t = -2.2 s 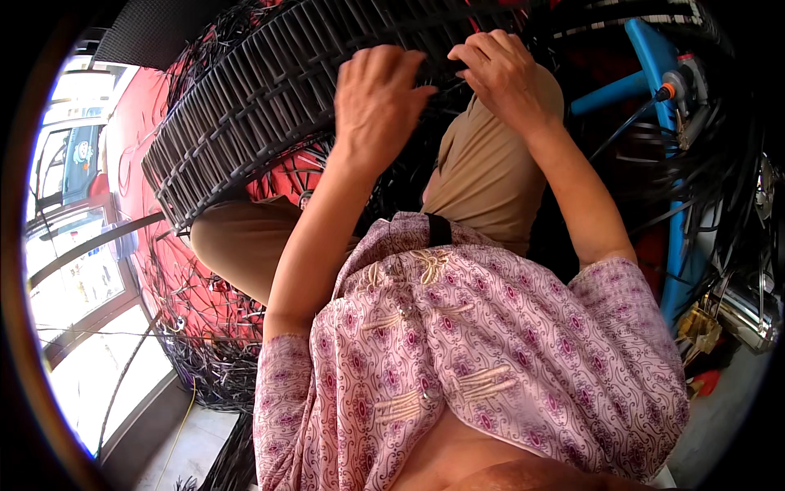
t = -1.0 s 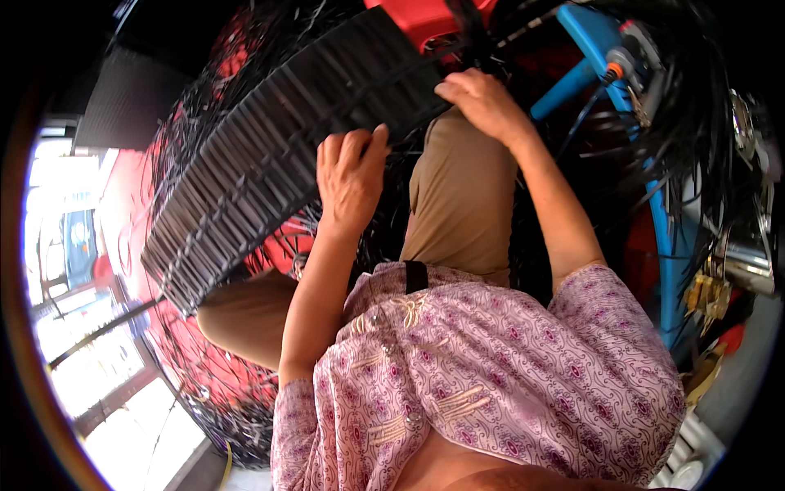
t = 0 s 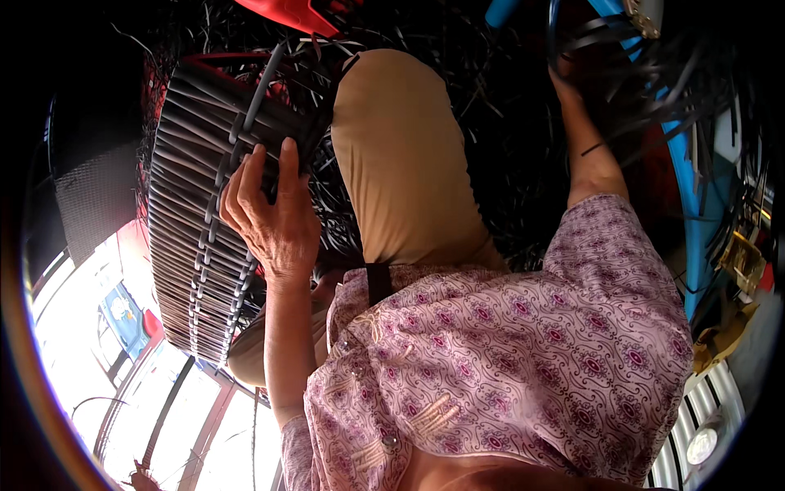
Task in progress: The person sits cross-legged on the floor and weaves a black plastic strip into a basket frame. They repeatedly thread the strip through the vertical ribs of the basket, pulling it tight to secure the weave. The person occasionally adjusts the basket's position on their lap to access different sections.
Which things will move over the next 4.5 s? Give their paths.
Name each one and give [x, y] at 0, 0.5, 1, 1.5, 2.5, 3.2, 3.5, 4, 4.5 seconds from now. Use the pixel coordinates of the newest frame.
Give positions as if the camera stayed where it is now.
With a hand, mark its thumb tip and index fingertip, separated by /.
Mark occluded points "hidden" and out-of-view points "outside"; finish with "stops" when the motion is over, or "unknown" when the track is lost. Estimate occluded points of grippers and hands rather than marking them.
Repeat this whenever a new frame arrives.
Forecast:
black woven basket frame: [206, 203] [203, 191] [202, 195] [198, 193] [199, 217] [187, 281] [182, 298] [194, 308] [192, 364]
black plastic strip: hidden hidden hidden hidden hidden hidden hidden [419, 99] [274, 255]
left hand: [297, 176]/[293, 138] [301, 177]/[292, 144] [300, 179]/[297, 141] [299, 173]/[296, 134] [305, 178]/[300, 138] [305, 195]/[297, 153] [268, 224]/[255, 192] [282, 229]/[272, 200] [265, 283]/[243, 234]
right hand: [546, 56]/[549, 55] [520, 72]/[524, 75] [521, 85]/[524, 82] [529, 84]/[526, 80] [525, 75]/[527, 82] [502, 102]/[502, 106] [468, 131]/[473, 136] [436, 123]/[440, 128] [324, 261]/[320, 252]

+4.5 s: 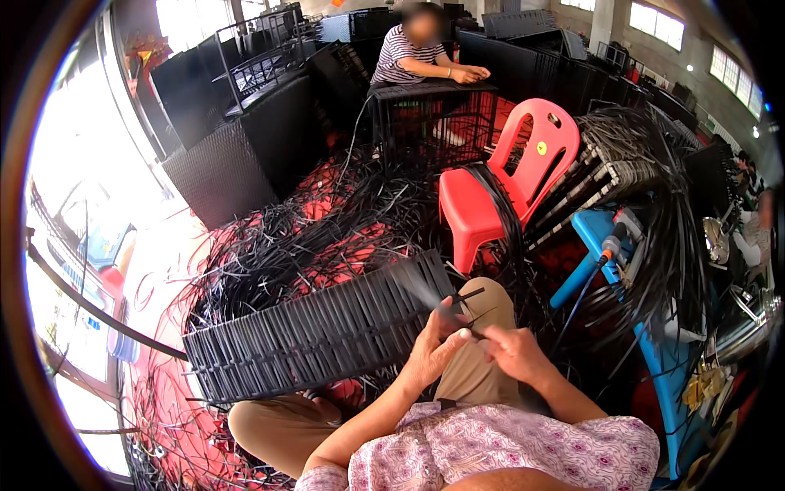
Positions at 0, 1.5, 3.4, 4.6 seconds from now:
black plastic strip: [464, 324] [444, 344] [473, 326] [472, 366]
left hand: [460, 328]/[453, 306] [480, 363]/[488, 361] [259, 446]/[229, 414] [459, 366]/[463, 355]
right hand: [486, 341]/[484, 337] [451, 352]/[446, 347] [478, 332]/[480, 337] [471, 368]/[472, 368]

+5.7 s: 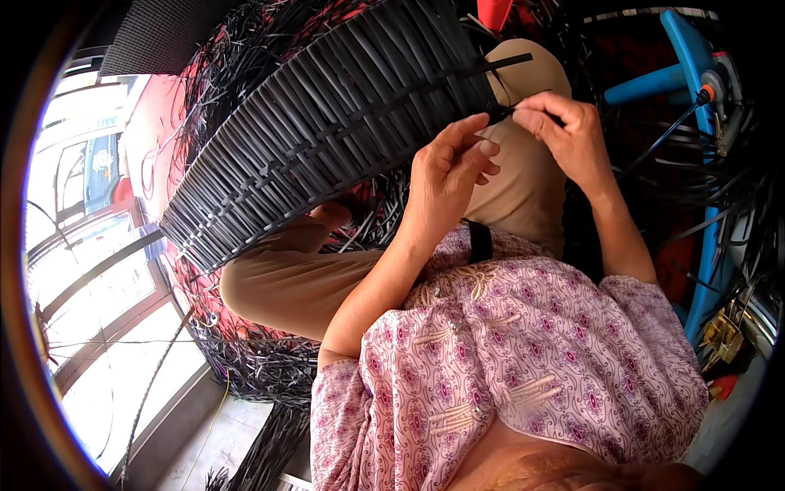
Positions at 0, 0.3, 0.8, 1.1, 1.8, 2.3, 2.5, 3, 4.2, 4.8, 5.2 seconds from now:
black woven basket frame: [321, 126] [321, 126] [320, 128] [320, 128] [318, 124] [316, 125] [316, 125] [314, 128] [279, 140] [287, 153] [287, 153]
black plastic strip: [510, 112] [500, 88] [495, 92] [495, 91] [495, 88] [497, 84] [496, 86] [495, 83] [484, 80] [520, 73] [428, 134]
left hand: [487, 142]/[484, 122] [488, 124]/[477, 100] [496, 127]/[468, 95] [505, 134]/[468, 88] [506, 116]/[479, 96] [508, 121]/[478, 96] [505, 116]/[478, 96] [502, 128]/[478, 101] [475, 99]/[470, 101] [391, 133]/[387, 132] [417, 143]/[408, 141]
right hand: [522, 114]/[522, 109] [515, 92]/[512, 91] [506, 92]/[509, 96] [507, 91]/[508, 97] [508, 91]/[506, 94] [507, 84]/[507, 93] [505, 87]/[507, 96] [501, 89]/[495, 85] [502, 96]/[499, 83] [610, 60]/[610, 61] [445, 141]/[424, 125]

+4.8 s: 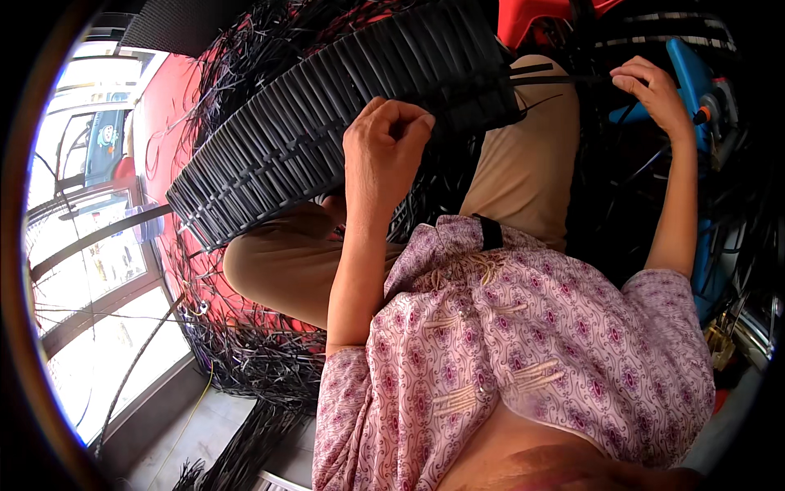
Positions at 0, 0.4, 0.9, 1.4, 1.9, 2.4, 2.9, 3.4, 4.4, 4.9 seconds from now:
black woven basket frame: [334, 119] [334, 119] [340, 118] [342, 118] [343, 117] [327, 106] [337, 97] [333, 99] [311, 119] [321, 100]
black plastic strip: [540, 81] [464, 120] [493, 95] [485, 98] [479, 102] [454, 91] [459, 94] [456, 93] stops
left hand: [424, 120]/[419, 119] [456, 125]/[448, 122] [475, 100]/[454, 101] [468, 98]/[452, 99] [468, 99]/[456, 100] [452, 97]/[443, 98] [456, 100]/[443, 105] [454, 100]/[442, 105] [458, 102]/[448, 106] [432, 98]/[429, 105]
right hand: [617, 77]/[616, 79] [479, 128]/[459, 114] [514, 90]/[504, 88] [499, 104]/[494, 93] [491, 103]/[493, 94] [465, 100]/[466, 97] [465, 95]/[475, 98] [468, 95]/[473, 95] [476, 112]/[467, 93] [475, 92]/[474, 88]

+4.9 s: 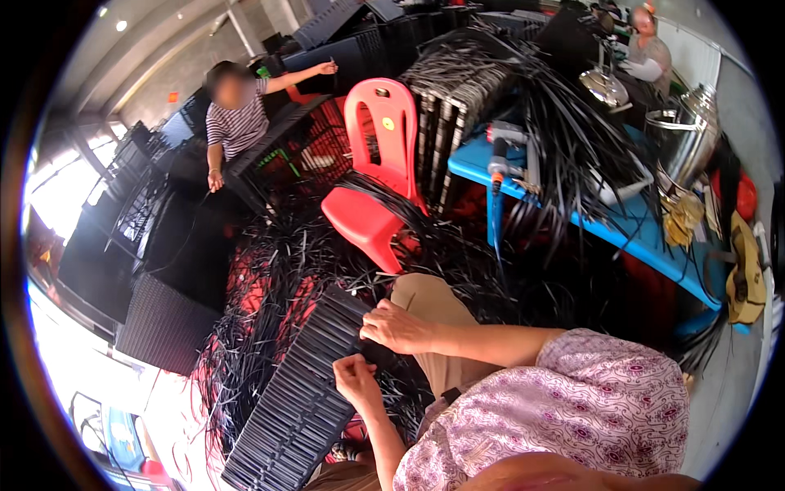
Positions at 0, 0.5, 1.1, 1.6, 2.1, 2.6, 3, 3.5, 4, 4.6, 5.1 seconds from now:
black woven basket frame: [300, 390] [309, 401] [304, 406] [305, 405] [308, 404] [312, 403] [312, 399] [304, 409] [300, 415] [305, 412] [305, 408]
black plastic strip: [365, 349] [367, 352] [354, 371] [365, 360] [365, 353] [363, 357] [363, 356] [349, 376] [346, 395] [350, 372] [350, 378]
left hand: [356, 357]/[358, 362] [353, 370]/[355, 375] [346, 393]/[345, 395] [355, 370]/[354, 372] [361, 360]/[356, 368] [358, 363]/[355, 367] [360, 363]/[355, 362] [352, 378]/[353, 383] [334, 414]/[338, 415] [348, 383]/[345, 389] [344, 385]/[342, 389]
right hand: [373, 338]/[372, 336] [389, 330]/[379, 332] [367, 351]/[359, 345] [374, 353]/[374, 353] [370, 349]/[373, 346] [366, 353]/[372, 349] [368, 353]/[376, 351] [362, 372]/[368, 367] [354, 373]/[338, 366] [353, 365]/[353, 366] [353, 375]/[358, 372]

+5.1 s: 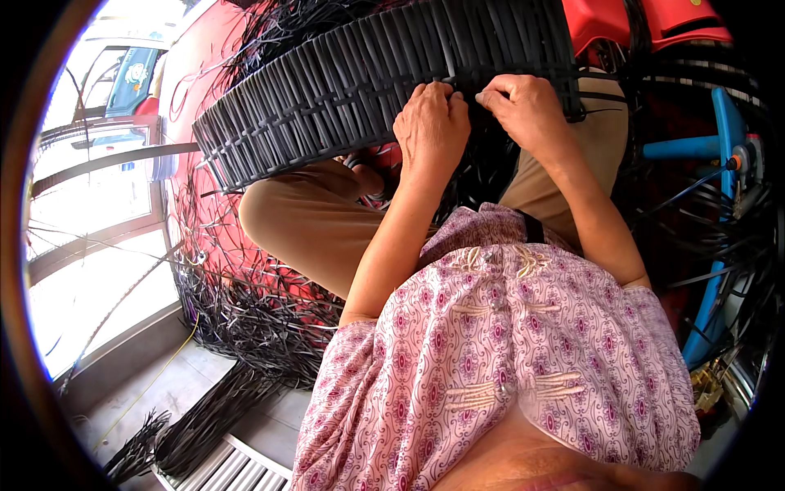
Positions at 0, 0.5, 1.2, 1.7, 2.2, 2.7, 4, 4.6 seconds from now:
black woven basket frame: [380, 80] [376, 77] [347, 87] [370, 85] [370, 86] [365, 87] [376, 68] [370, 81]
black plastic strip: [471, 95] [465, 98] [424, 106] [447, 89] [433, 98] [419, 105] [398, 97] [396, 105]
left hand: [456, 95]/[446, 96] [453, 99]/[445, 98] [397, 107]/[396, 115] [431, 99]/[417, 102] [422, 101]/[412, 99] [402, 111]/[397, 111] [379, 99]/[372, 106] [383, 105]/[377, 103]
right hand: [482, 96]/[486, 98] [475, 95]/[482, 96] [443, 104]/[437, 100] [463, 91]/[462, 95] [447, 96]/[454, 98] [433, 100]/[437, 89] [413, 92]/[423, 94] [407, 101]/[419, 104]

